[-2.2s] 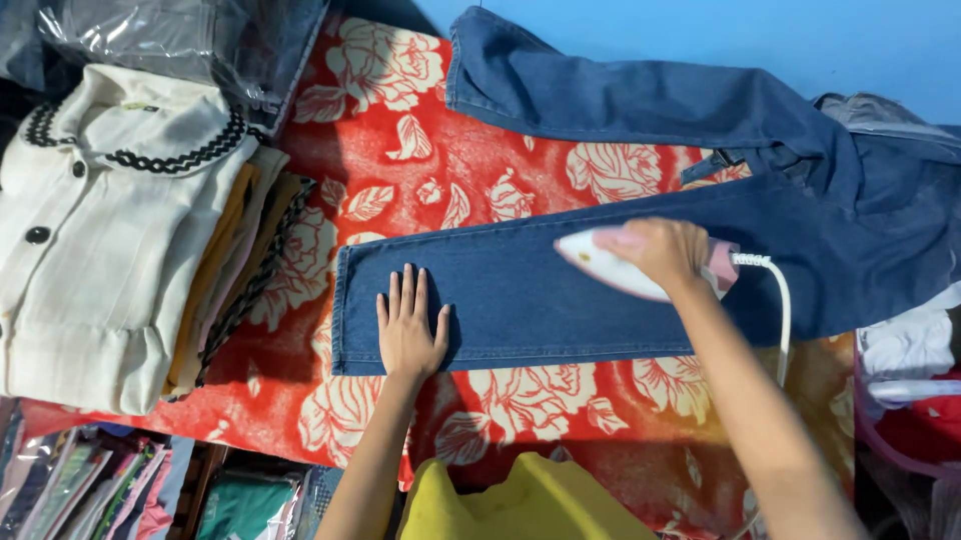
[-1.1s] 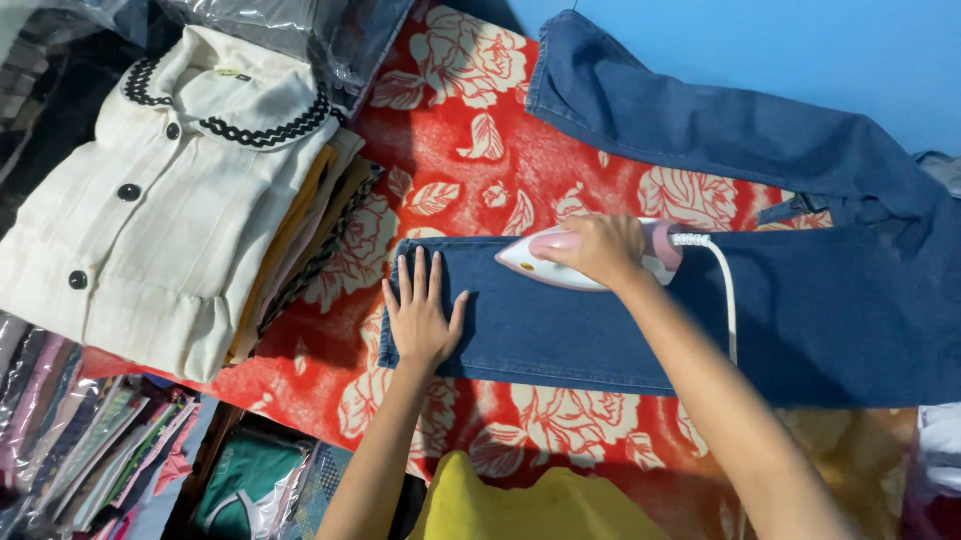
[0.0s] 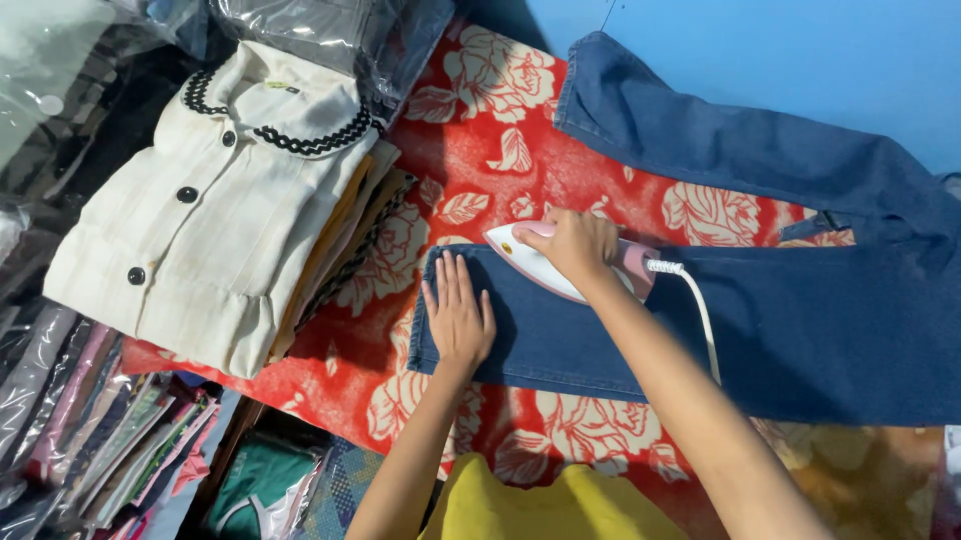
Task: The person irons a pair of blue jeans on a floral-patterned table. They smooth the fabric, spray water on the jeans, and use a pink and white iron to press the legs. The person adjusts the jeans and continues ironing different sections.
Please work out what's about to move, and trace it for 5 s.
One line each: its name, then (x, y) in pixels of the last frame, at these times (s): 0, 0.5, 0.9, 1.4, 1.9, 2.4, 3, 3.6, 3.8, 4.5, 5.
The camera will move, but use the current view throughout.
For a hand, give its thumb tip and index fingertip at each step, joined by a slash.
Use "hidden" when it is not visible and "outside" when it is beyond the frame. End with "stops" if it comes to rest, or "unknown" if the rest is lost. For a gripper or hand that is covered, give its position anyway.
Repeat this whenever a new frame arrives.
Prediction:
pink and white iron: (571, 260) (685, 284) (767, 310) (725, 293) (616, 267) (544, 255) (567, 270) (614, 345) (672, 324) (587, 337) (525, 303)
left hand: (485, 295)/(460, 257) (527, 289)/(508, 249) (533, 291)/(510, 251) (535, 289)/(511, 248) (494, 287)/(450, 254) (488, 285)/(445, 251) (479, 284)/(455, 255) (481, 286)/(454, 254) (480, 288)/(454, 256) (429, 285)/(412, 264) (413, 287)/(411, 268)
right hand: (515, 233)/(551, 231) (643, 235)/(677, 237) (736, 253)/(765, 265) (681, 255)/(716, 261) (564, 254)/(594, 241) (489, 240)/(522, 228) (514, 261)/(543, 246) (568, 350)/(591, 330) (632, 276)/(663, 286) (534, 331)/(567, 313) (471, 283)/(508, 274)

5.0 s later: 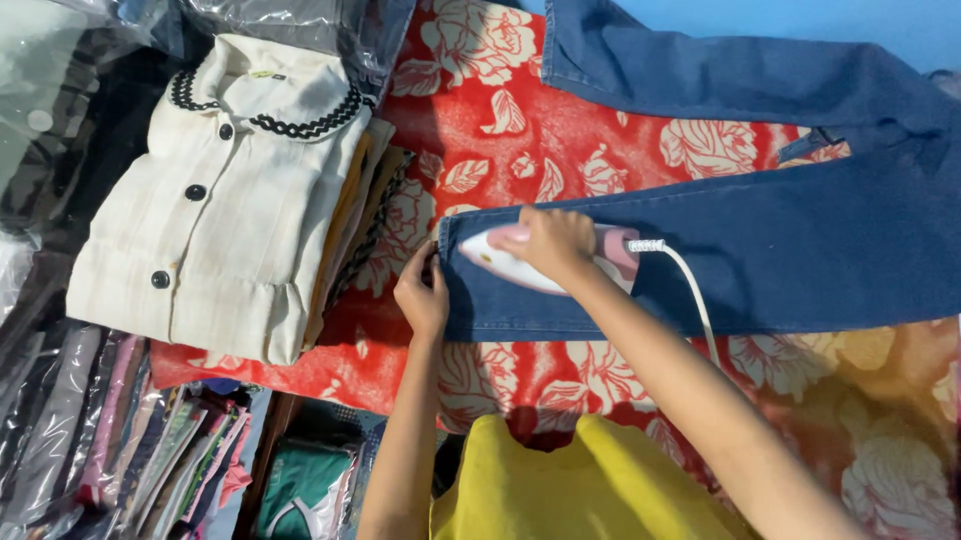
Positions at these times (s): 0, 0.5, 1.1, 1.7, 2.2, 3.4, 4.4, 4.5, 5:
pink and white iron: (550, 255) (542, 260) (556, 303) (727, 313) (844, 320) (801, 237) (697, 235) (688, 240) (658, 241)
left hand: (435, 258)/(431, 239) (437, 254)/(430, 240) (434, 256)/(430, 242) (593, 278)/(564, 239) (598, 285)/(564, 241) (604, 288)/(569, 244) (602, 286)/(566, 243) (601, 286)/(566, 244) (543, 290)/(516, 251)
right hand: (494, 243)/(528, 230) (482, 249)/(516, 238) (495, 334)/(521, 309) (684, 314)/(709, 296) (823, 275)/(849, 281) (767, 208)/(795, 205) (653, 206)/(682, 205) (641, 220)/(667, 213) (610, 213)/(640, 214)

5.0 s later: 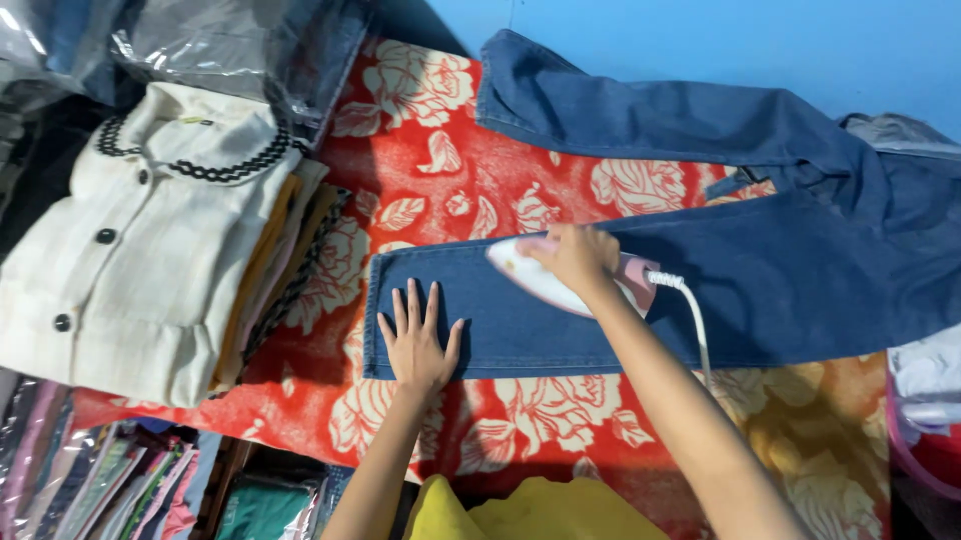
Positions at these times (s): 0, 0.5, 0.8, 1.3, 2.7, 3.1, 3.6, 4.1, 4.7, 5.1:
pink and white iron: (571, 274) (474, 283) (459, 294) (599, 306) (776, 389) (784, 422) (784, 422) (784, 422) (784, 422) (749, 435)
blue jeans: (721, 247) (721, 247) (721, 247) (721, 247) (721, 247) (721, 247) (720, 239) (728, 79) (621, 251) (603, 260)
left hand: (461, 323)/(435, 285) (404, 329)/(376, 296) (398, 329)/(371, 294) (435, 329)/(410, 296) (554, 390)/(554, 363) (538, 365)/(539, 367) (542, 288)/(540, 300) (377, 130)/(374, 132) (323, 318)/(320, 319) (355, 354)/(337, 374)
right hand: (520, 249)/(552, 249) (428, 262)/(463, 255) (410, 293)/(445, 279) (562, 260)/(598, 267) (739, 335)/(758, 361) (811, 343)/(820, 342) outside/(956, 211) outside (804, 322)/(809, 323) (752, 402)/(755, 442)

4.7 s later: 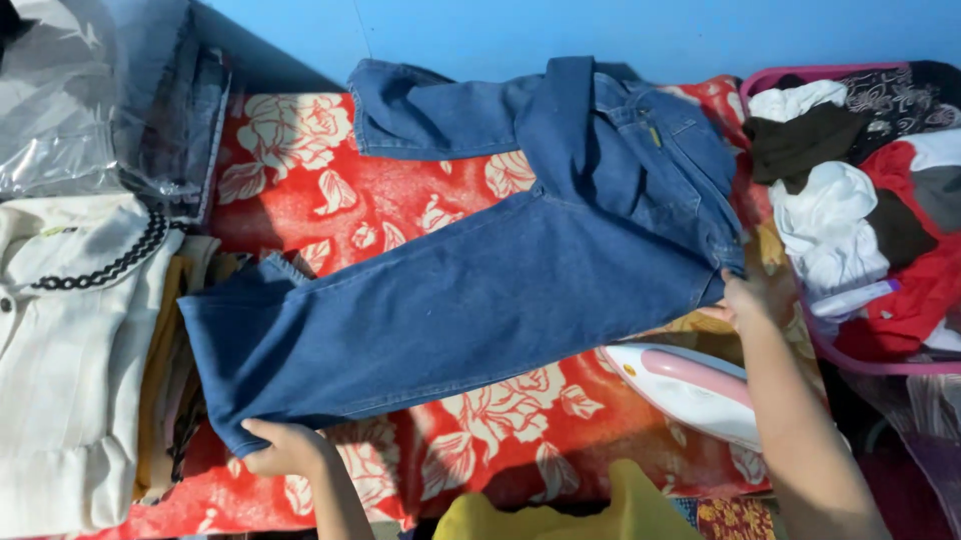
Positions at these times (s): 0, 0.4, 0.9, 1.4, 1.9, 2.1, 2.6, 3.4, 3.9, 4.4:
pink and white iron: (691, 390) (680, 407) (695, 422) stops
blue jeans: (533, 255) (516, 270) (522, 272) (518, 280) (521, 266) (520, 266) (522, 269) (538, 268) stops
left hand: (247, 419)/(248, 419) (296, 441)/(283, 467) (449, 331)/(436, 303) (471, 325)/(441, 288) (473, 323)/(443, 286) (471, 325)/(443, 288) (471, 324)/(443, 286) (448, 328)/(421, 294) (497, 359)/(460, 316) (450, 293)/(407, 259)
right hand: (721, 269)/(728, 267) (687, 367)/(702, 402) (683, 205)/(713, 172) (834, 171)/(861, 176) (731, 191)/(757, 137) (709, 145)/(714, 121) (834, 123)/(837, 122) (516, 333)/(513, 279) (599, 355)/(596, 287) (473, 267)/(468, 231)

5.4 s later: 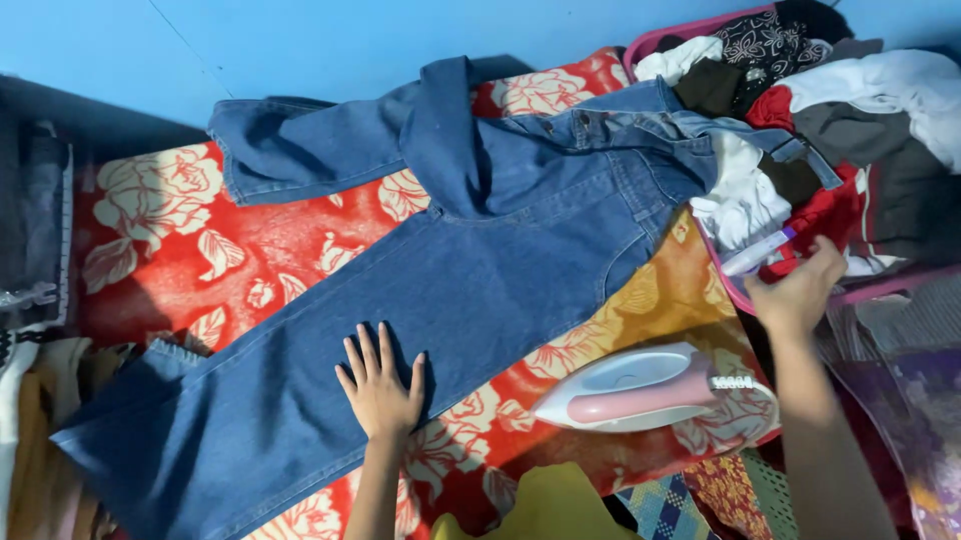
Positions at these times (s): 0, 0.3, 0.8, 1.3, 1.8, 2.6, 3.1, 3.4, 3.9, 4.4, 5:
purple spray bottle: (755, 253) (751, 242) (764, 299) (516, 476) (583, 480) (568, 497) (505, 525) (547, 522) (602, 526) (498, 501) (564, 534)
left hand: (422, 359)/(379, 325) (418, 359)/(377, 328) (407, 377)/(365, 345) (367, 385)/(337, 358) (374, 387)/(345, 359) (364, 402)/(320, 377) (304, 438)/(278, 404) (313, 431)/(284, 400) (341, 412)/(308, 386) (310, 436)/(284, 400) (311, 434)/(285, 398)
right hand: (742, 278)/(808, 244) (714, 254)/(762, 227) (816, 257)/(790, 267) (489, 428)/(488, 405) (592, 421)/(588, 407) (564, 443)/(558, 422) (492, 491)/(473, 478) (532, 487)/(513, 471) (590, 479)/(575, 454) (490, 473)/(470, 454) (550, 508)/(523, 489)

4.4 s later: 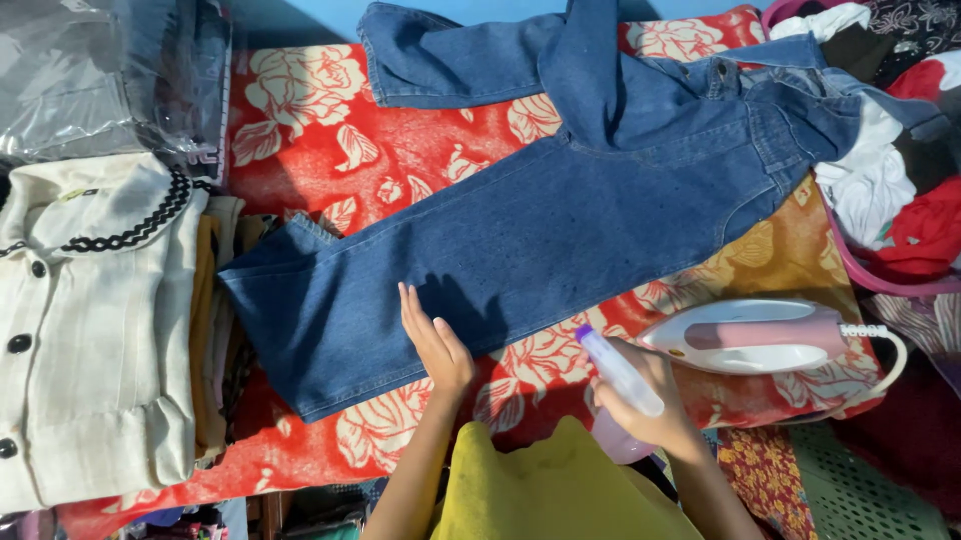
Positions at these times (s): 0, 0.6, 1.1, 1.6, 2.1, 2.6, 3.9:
pink and white iron: (743, 336) (743, 336) (743, 336) (743, 336) (743, 336) (743, 336) (590, 240)
purple spray bottle: (622, 399) (675, 447) (745, 435) (781, 394) (780, 402) hidden hidden
left hand: (436, 322)/(411, 288) (436, 320)/(413, 287) (497, 309)/(462, 276) (513, 306)/(473, 273) (513, 309)/(469, 272) (515, 309)/(473, 269) (490, 305)/(445, 281)
right hand: (603, 383)/(587, 361) (650, 430)/(626, 409) (765, 392)/(744, 352) (806, 337)/(809, 319) (745, 361)/(728, 323) unknown

